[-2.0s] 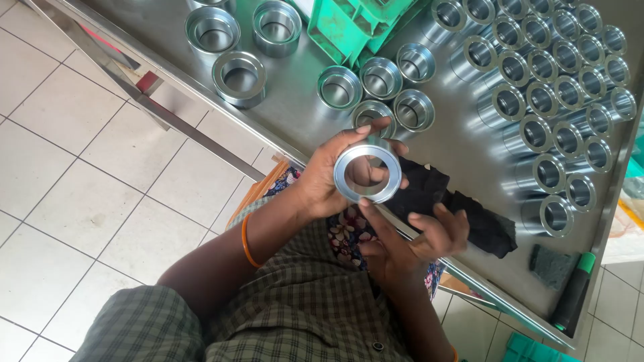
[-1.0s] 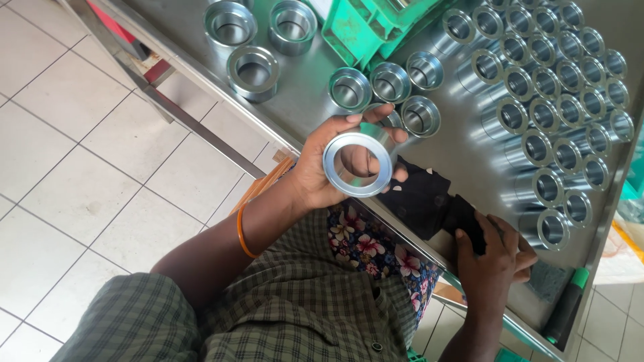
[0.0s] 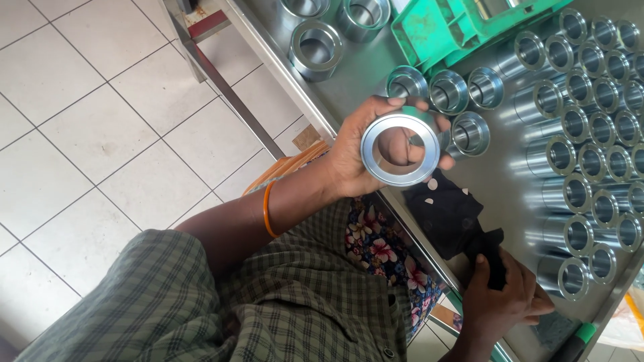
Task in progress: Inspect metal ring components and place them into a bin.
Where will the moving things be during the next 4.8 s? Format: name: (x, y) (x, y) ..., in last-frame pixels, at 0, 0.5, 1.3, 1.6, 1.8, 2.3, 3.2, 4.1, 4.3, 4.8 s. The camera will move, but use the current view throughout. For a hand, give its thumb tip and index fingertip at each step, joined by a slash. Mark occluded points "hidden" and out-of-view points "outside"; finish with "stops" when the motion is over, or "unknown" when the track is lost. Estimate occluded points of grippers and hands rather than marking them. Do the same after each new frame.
shiny metal ring: (401, 149) (402, 124) outside outside outside hidden hidden hidden hidden hidden
shiny metal ring: (572, 193) (572, 193) (572, 193) (572, 193) (572, 193) (584, 222) (551, 176) (538, 177) (544, 172) (524, 173)
small black cloth: (487, 255) (492, 258) (476, 249) (491, 251) (506, 248) (522, 254) stops
left hand: (394, 102)/(427, 110) (393, 77)/(416, 89) outside outside outside (435, 150)/(457, 110) (460, 205)/(469, 200) (431, 233)/(453, 202) (431, 227)/(453, 201) (427, 225)/(448, 197)
right hand: (480, 264)/(497, 260) (488, 267)/(501, 265) (473, 260)/(486, 257) (475, 261)/(492, 255) (483, 258)/(497, 255) (518, 227)/(543, 227) (485, 185)/(502, 158) (447, 195)/(466, 164) (463, 202)/(485, 163) (446, 196)/(465, 162)

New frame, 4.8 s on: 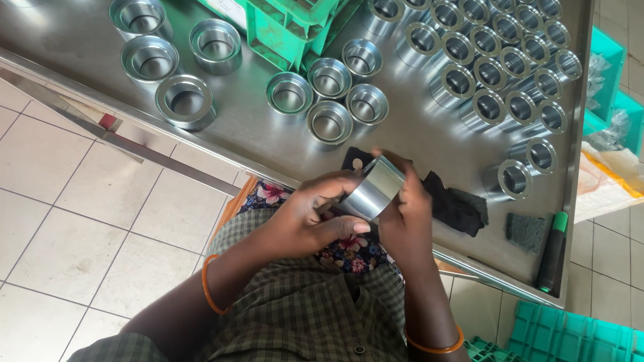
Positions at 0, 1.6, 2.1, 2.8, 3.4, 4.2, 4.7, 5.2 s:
shiny metal ring: (373, 189) (94, 10) outside hidden hidden hidden hidden hidden
shiny metal ring: (510, 180) (510, 180) (530, 184) (413, 152) (394, 184) (386, 195) (361, 175) (371, 182)
left hand: (365, 231)/(373, 194) (120, 41)/(109, 18) (117, 17)/outside (381, 182)/(392, 182) (375, 232)/(382, 194) (374, 236)/(382, 203) (329, 158)/(356, 160) (352, 181)/(369, 184)
right hand: (378, 188)/(377, 153) (510, 221)/(510, 205) (506, 222)/(521, 212) (411, 171)/(410, 141) (378, 190)/(374, 161) (382, 183)/(391, 152) (367, 193)/(369, 154) (359, 185)/(367, 162)

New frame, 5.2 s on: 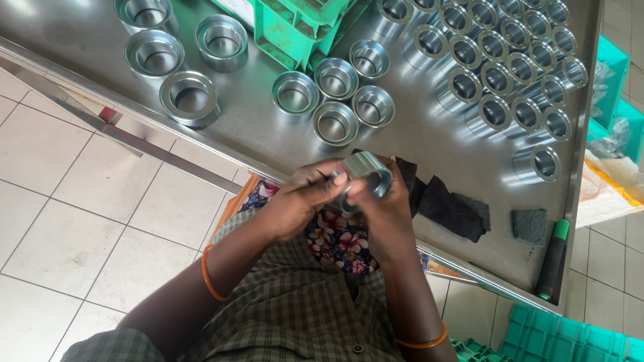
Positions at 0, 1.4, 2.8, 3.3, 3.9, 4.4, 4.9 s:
shiny metal ring: (362, 181) (312, 172) (345, 143) outside outside hidden hidden
shiny metal ring: (295, 94) (295, 94) (305, 98) (320, 123) (288, 96) outside outside
shiny metal ring: (368, 59) (368, 59) (368, 59) (368, 59) (368, 59) (375, 75) (365, 83)
left hand: (345, 179)/(363, 183) (293, 130)/(344, 114) (323, 128)/(330, 95) (316, 148)/(350, 113) (260, 117)/(276, 91) outside outside
right hand: (353, 183)/(361, 161) (305, 253)/(312, 208) (329, 168)/(339, 156) outside outside (368, 131)/(371, 97) (355, 113)/(364, 99)

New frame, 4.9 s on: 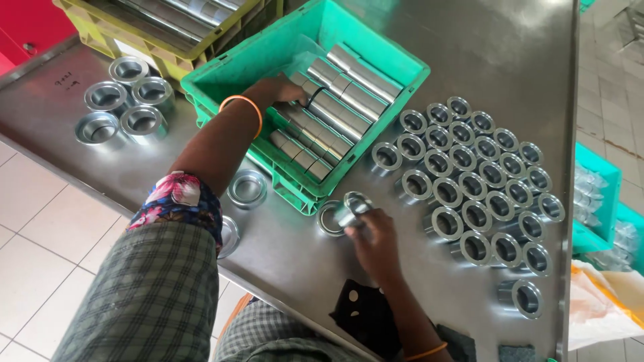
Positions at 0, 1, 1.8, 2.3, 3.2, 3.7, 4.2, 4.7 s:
shiny metal ring: (445, 223) (445, 223) (432, 220) (398, 234) (375, 308) (371, 297) (373, 298) (348, 275)
shiny metal ring: (353, 209) (259, 110) hidden hidden hidden hidden hidden hidden
left hand: (304, 101)/(280, 82) (233, 93)/(230, 75) (245, 97)/(237, 85) (366, 248)/(369, 226) (362, 346)/(361, 317) (361, 341)/(364, 308) (365, 339)/(369, 307) (316, 250)/(341, 264)
right hand: (347, 229)/(355, 217) (263, 135)/(254, 98) (426, 243)/(434, 229) (406, 239)/(407, 224) (362, 294)/(360, 271) (377, 293)/(365, 265) (364, 289)/(374, 260) (357, 293)/(367, 251)

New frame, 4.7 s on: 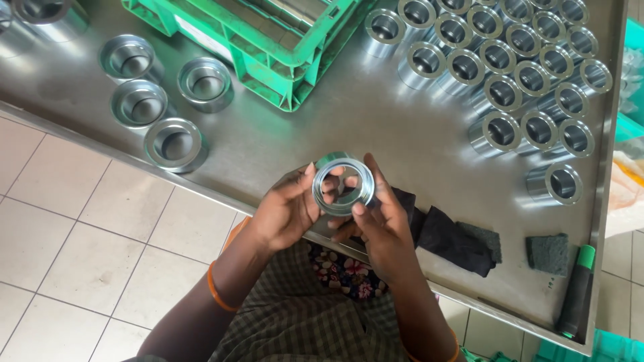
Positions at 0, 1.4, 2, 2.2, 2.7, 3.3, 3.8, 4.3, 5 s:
shiny metal ring: (343, 185) (314, 213) (340, 168) (334, 131) (315, 141) stops
shiny metal ring: (497, 133) (497, 133) (503, 146) (481, 152) (391, 219) (365, 233) (366, 236) (339, 207) (323, 204)
left hand: (307, 163)/(337, 175) (311, 172)/(349, 141) (346, 191)/(359, 156) (350, 165)/(365, 138) (381, 254)/(384, 233) (364, 276)/(364, 232) (363, 273)/(369, 238) (299, 185)/(334, 188) (283, 170)/(339, 168)
right hand: (356, 204)/(366, 158) (295, 282)/(296, 223) (479, 172)/(499, 155) (470, 161)/(481, 151) (376, 211)/(375, 184) (369, 216)/(364, 184) (369, 217)/(363, 189) (374, 207)/(355, 177) (331, 253)/(333, 222)

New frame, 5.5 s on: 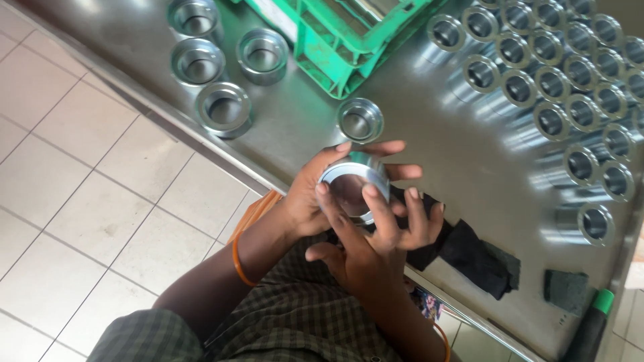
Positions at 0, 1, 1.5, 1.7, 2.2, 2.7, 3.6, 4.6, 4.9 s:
shiny metal ring: (353, 188) (342, 189) (344, 176) (342, 132) stops
shiny metal ring: (589, 224) (580, 225) (557, 233) (524, 217) (411, 201) (400, 197) (398, 200) (380, 187) (374, 179)
left hand: (344, 141)/(402, 145) (328, 148)/(372, 129) (358, 200)/(375, 150) (361, 184)/(375, 146) (402, 243)/(407, 211) (389, 239)/(402, 204) (383, 238)/(396, 204) (357, 177)/(382, 182) (340, 155)/(371, 164)
right hand: (307, 249)/(327, 192) (543, 240)/(584, 235) (529, 236)/(548, 238) (525, 229)/(531, 221) (398, 200)/(396, 174) (423, 193)/(412, 159) (404, 197)/(404, 166) (420, 179)/(394, 167) (361, 208)/(398, 158)

